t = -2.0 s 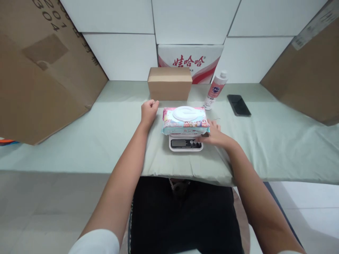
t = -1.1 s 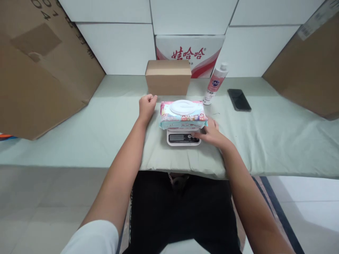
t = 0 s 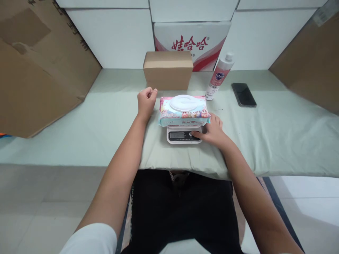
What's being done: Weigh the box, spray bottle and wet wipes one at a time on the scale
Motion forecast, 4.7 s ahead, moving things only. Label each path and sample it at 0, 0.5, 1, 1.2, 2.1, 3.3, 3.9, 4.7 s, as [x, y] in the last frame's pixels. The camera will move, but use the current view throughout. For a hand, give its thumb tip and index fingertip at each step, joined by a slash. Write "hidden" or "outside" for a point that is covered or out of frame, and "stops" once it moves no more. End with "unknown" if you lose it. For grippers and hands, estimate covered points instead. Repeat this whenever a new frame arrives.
right hand: [191, 133]/[198, 115] [189, 134]/[194, 121] [189, 135]/[193, 125] [189, 134]/[193, 127] [189, 134]/[193, 126] [188, 134]/[193, 122] stops

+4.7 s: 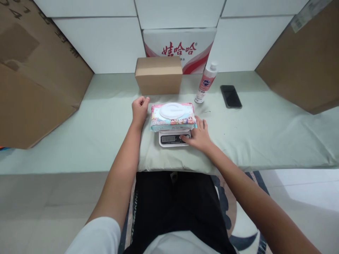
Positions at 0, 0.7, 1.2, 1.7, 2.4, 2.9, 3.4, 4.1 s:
colorful pack of wet wipes: [173, 116] [173, 116] [173, 116] [173, 116] [217, 109] [223, 121] stops
white bottle with pink label: [206, 83] [206, 83] [206, 83] [206, 83] [206, 83] [206, 83] [204, 81] [175, 102]
left hand: [150, 97]/[141, 106] [146, 122]/[147, 119] [146, 130]/[146, 124] [145, 128]/[146, 124] [144, 128]/[147, 125] [144, 129]/[148, 126] [145, 129]/[149, 127] [148, 130]/[150, 128]
right hand: [180, 136]/[184, 124] [179, 135]/[186, 127] [180, 135]/[186, 127] [179, 125]/[192, 94] [205, 108]/[212, 96] [205, 91]/[223, 84] [199, 90]/[203, 83] [170, 114]/[176, 106]

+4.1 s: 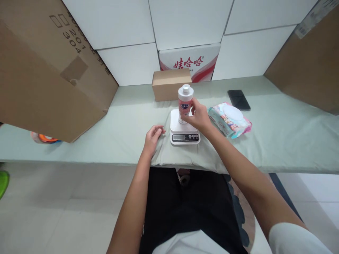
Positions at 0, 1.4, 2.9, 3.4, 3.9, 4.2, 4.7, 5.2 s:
white bottle with pink label: [185, 104] [185, 103] [212, 83] stops
small brown cardboard box: [172, 85] [172, 85] [173, 83] [184, 106] [185, 107] [185, 106] [177, 86] [174, 87]
left hand: [161, 129]/[163, 128] [161, 100]/[160, 106] [155, 92]/[153, 88] [159, 128]/[156, 119] [159, 126]/[156, 117] [157, 126]/[155, 115] [154, 94]/[157, 93] [151, 95]/[154, 91]
right hand: [181, 115]/[186, 108] [181, 114]/[185, 107] [190, 82]/[196, 70] [203, 121]/[215, 104] [202, 122]/[213, 107] [204, 121]/[216, 104] [194, 88]/[201, 78] [201, 96]/[206, 85]

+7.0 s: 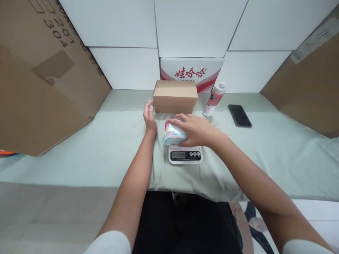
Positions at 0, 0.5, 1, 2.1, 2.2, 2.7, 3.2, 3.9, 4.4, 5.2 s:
colorful pack of wet wipes: [183, 133] [219, 124] [235, 130] [235, 130] [235, 130] [235, 130] [235, 130] [235, 130] [235, 130] [229, 128]
white bottle with pink label: [215, 99] [215, 99] [215, 99] [197, 118] [195, 120] [195, 120] [195, 121] [197, 118] [215, 102] [208, 96]
right hand: [180, 143]/[168, 120] [209, 120]/[213, 105] [209, 105]/[223, 93] [187, 129]/[191, 117] [186, 131]/[190, 119] [186, 132]/[187, 117] [186, 132]/[191, 128] [188, 129]/[191, 123] [206, 107]/[212, 104] [221, 128]/[239, 111]

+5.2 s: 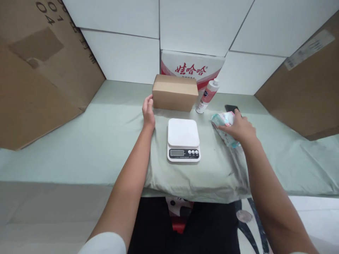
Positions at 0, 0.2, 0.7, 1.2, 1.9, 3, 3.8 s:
colorful pack of wet wipes: [227, 128] [228, 128] [203, 124] [185, 126] [188, 127] [234, 121] [228, 120]
left hand: [150, 98]/[153, 96] [150, 98]/[153, 96] [149, 97]/[153, 96] [150, 98]/[153, 96] [160, 106]/[162, 97] unknown
right hand: [218, 127]/[236, 112] [221, 126]/[230, 114] [199, 131]/[191, 107] [187, 138]/[184, 108] [196, 141]/[200, 114] [235, 123]/[242, 115] [234, 120]/[237, 115]

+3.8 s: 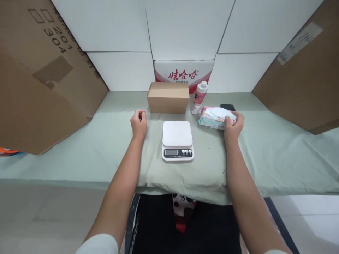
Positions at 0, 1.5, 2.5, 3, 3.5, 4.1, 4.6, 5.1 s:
small brown cardboard box: [168, 97] [168, 97] [182, 118] [180, 123] [181, 123] [157, 98] [154, 96] [154, 96]
left hand: [144, 112]/[146, 114] [147, 107]/[148, 102] [145, 154]/[149, 135] [148, 153]/[149, 135] [147, 153]/[149, 134] [136, 104]/[140, 103] [146, 106]/[147, 105] [150, 108]/[149, 105]
right hand: [227, 118]/[230, 113] [229, 117]/[240, 110] [202, 141]/[214, 121] [198, 142]/[208, 124] [201, 141]/[214, 121] [175, 100]/[177, 96] [200, 95]/[205, 87] [191, 107]/[200, 96]

